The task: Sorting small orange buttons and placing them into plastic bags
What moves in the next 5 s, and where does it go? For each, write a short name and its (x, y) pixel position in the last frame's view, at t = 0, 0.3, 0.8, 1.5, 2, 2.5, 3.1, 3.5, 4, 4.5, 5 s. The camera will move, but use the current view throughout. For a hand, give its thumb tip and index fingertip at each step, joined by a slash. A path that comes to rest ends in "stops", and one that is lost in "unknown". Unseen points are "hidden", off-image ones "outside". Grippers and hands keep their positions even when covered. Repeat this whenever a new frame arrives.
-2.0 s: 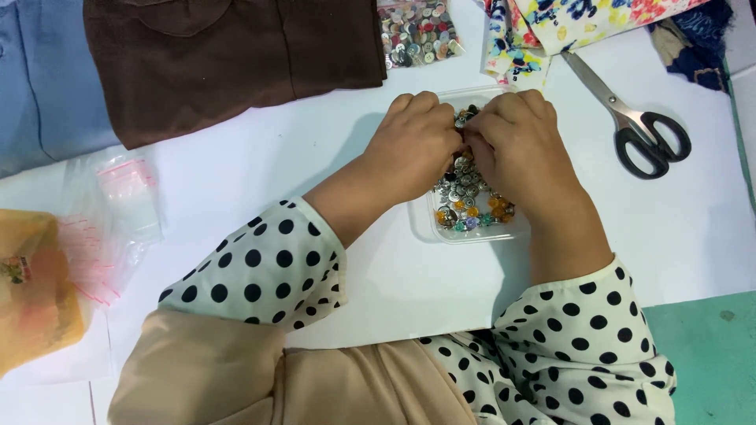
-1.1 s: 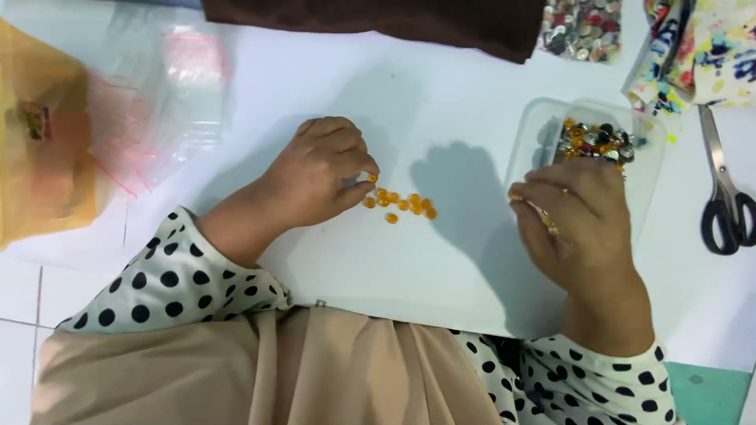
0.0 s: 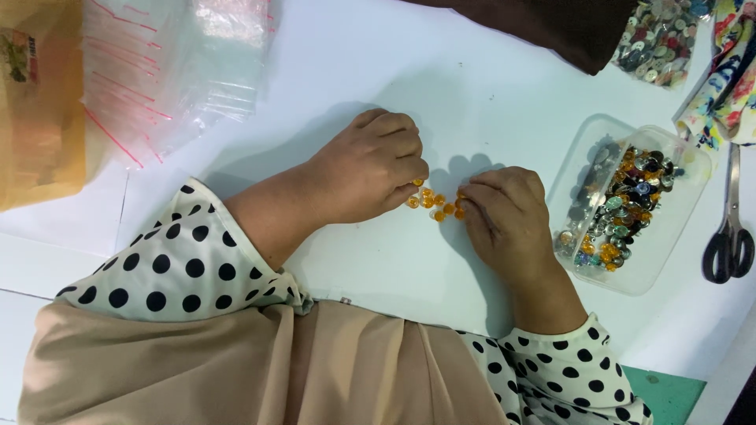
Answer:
bunch of small orange buttons: (435, 203) (435, 203) (435, 203) (435, 203) (435, 203) (451, 209) (469, 211) (469, 211) (469, 211) (442, 203) (446, 207)
left hand: (412, 184)/(415, 176) (406, 176)/(407, 168) (406, 179)/(408, 168) (404, 179)/(407, 168) (410, 179)/(410, 169) (436, 201)/(435, 200) (460, 234)/(460, 238) (446, 200)/(458, 193) (440, 195)/(450, 212) (421, 186)/(421, 184) (426, 200)/(425, 191)
right hand: (465, 194)/(464, 189) (478, 184)/(474, 178) (496, 187)/(479, 188) (467, 203)/(465, 197) (480, 184)/(473, 176) (469, 211)/(477, 203) (457, 241)/(457, 252) (698, 214)/(703, 206) (505, 212)/(501, 205) (446, 219)/(447, 217) (447, 213)/(453, 191)

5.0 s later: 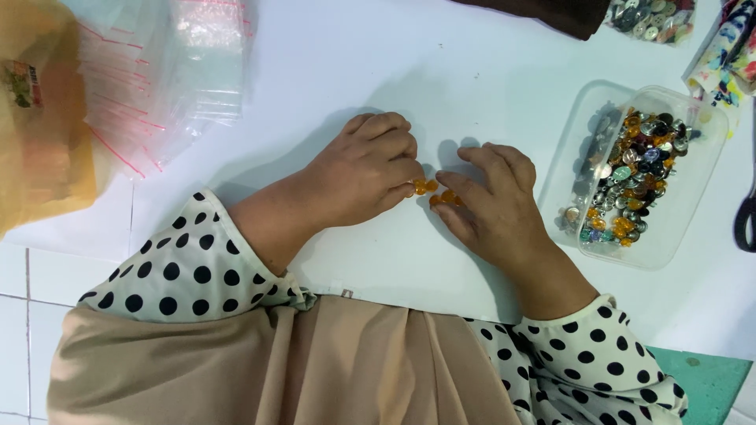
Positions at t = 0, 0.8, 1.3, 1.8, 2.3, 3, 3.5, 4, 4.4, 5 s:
small clear zip bag with red seal: hidden hidden hidden hidden hidden hidden hidden (210, 13) (348, 167) (468, 207)
left hand: (414, 185)/(412, 176) (412, 197)/(420, 179) (416, 191)/(426, 180) (428, 219)/(440, 191) (390, 282)/(401, 258) (250, 230)/(229, 195) (233, 235)/(217, 201) (243, 230)/(228, 201) (258, 235)/(248, 200) (463, 257)/(501, 186)
right hand: (436, 197)/(439, 173) (489, 202)/(479, 136) (462, 179)/(461, 154) (457, 180)/(466, 151) (446, 201)/(444, 182) (266, 122)/(253, 113) outside outside (374, 143)/(367, 143) (498, 203)/(491, 210)

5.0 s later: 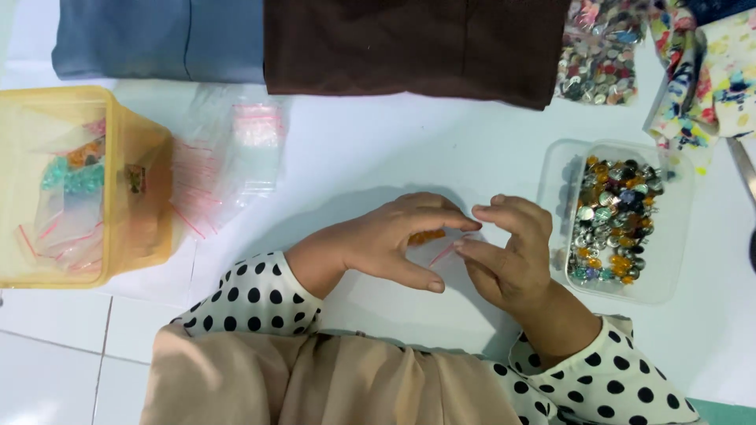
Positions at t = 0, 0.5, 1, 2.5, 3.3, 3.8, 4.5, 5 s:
small clear zip bag with red seal: (439, 246) (426, 265) (434, 251) (406, 210) (414, 213) (417, 216) (427, 234) (414, 215)
bunch of small orange buttons: (425, 236) (425, 236) hidden (438, 245) (439, 241) (445, 238) (443, 236) hidden
left hand: (440, 288)/(468, 228) (429, 300)/(470, 249) (436, 283)/(458, 229) (416, 230)/(422, 183) (423, 234)/(429, 186) (426, 237)/(433, 191) (429, 256)/(446, 208) (425, 242)/(432, 188)
right hand: (463, 240)/(456, 246) (454, 244)/(449, 253) (463, 245)/(443, 256) (469, 245)/(448, 241) (437, 252)/(438, 226) (455, 245)/(448, 227) (450, 232)/(441, 227) (438, 233)/(435, 233)

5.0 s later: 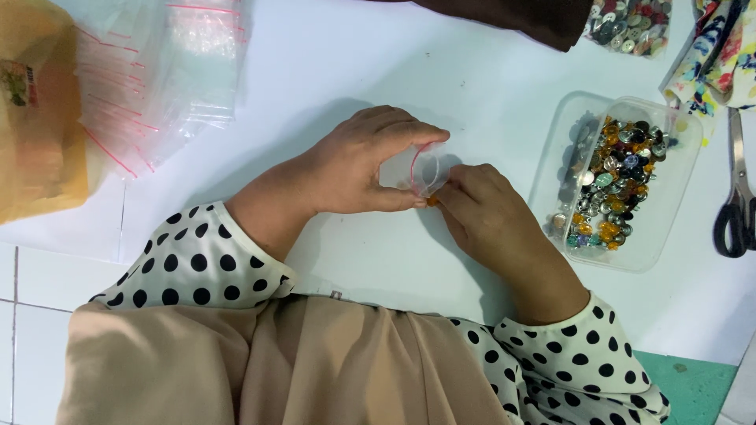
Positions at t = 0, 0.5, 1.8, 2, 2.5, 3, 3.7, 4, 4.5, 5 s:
small clear zip bag with red seal: (416, 169) (413, 177) (408, 173) (415, 189) (395, 155) (402, 166) (393, 142) (401, 144) (414, 178) (378, 137)
bunch of small orange buttons: hidden hidden hidden hidden (373, 160) (377, 171) (371, 157) (376, 157) (367, 154) (358, 152)
left hand: (425, 202)/(443, 137) (422, 205)/(444, 148) (418, 205)/(439, 147) (422, 220)/(448, 166) (417, 195)/(432, 123) (416, 198)/(434, 137) (413, 179)/(420, 103) (415, 180)/(425, 110) (427, 210)/(440, 153) (403, 173)/(407, 99)
right hand: (438, 191)/(436, 191) (474, 193)/(472, 189) (453, 197)/(452, 194) (467, 212)/(470, 215) (435, 187)/(429, 187) (465, 194)/(462, 196) (413, 195)/(392, 192) (410, 196)/(393, 187) (476, 227)/(478, 233) (409, 202)/(400, 199)

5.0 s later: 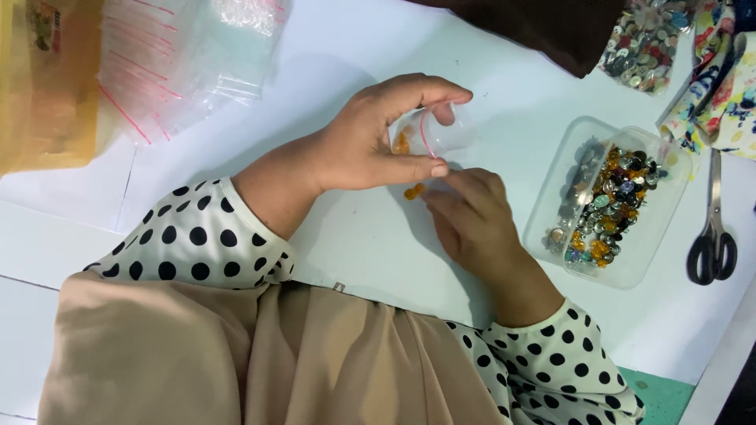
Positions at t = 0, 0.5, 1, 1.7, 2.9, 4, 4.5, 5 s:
small clear zip bag with red seal: (425, 132) (437, 147) (450, 201) (434, 180) (420, 207) (420, 209) (417, 205) (426, 217)
bunch of small orange buttons: (403, 144) (410, 154) (413, 175) (418, 201) (442, 177) (440, 181) (432, 181) (444, 178)
left hand: (444, 170)/(461, 99) (450, 184)/(473, 122) (450, 226)/(482, 180) (441, 158)/(483, 139) (426, 201)/(428, 179) (441, 167)/(420, 173) (421, 163)/(419, 160) (443, 205)/(439, 202)
right hand: (435, 200)/(427, 196) (437, 198)/(421, 186) (480, 214)/(478, 222) (454, 204)/(465, 172) (459, 195)/(457, 185) (449, 185)/(455, 168) (450, 182)/(451, 172) (447, 193)/(456, 173)

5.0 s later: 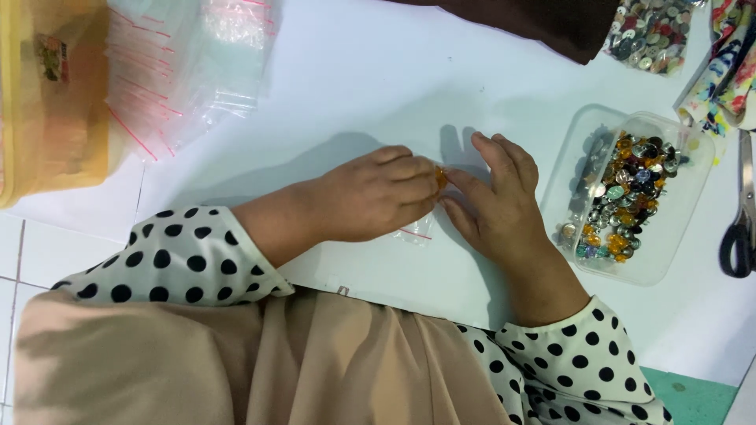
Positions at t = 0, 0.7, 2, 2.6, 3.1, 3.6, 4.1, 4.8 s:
small clear zip bag with red seal: (422, 217) (422, 196) stops
left hand: (436, 205)/(432, 201) (411, 210)/(406, 204) (394, 218)/(397, 200) (398, 214)/(399, 194) (401, 224)/(410, 195) (397, 228)/(408, 201) (380, 224)/(399, 211) (371, 221)/(395, 217)
right hand: (444, 191)/(451, 171) (443, 213)/(444, 204) (436, 236)/(441, 216) (434, 239)/(440, 213) (436, 238)/(442, 215) (412, 252)/(413, 206) (433, 251)/(431, 217) (429, 270)/(427, 215)

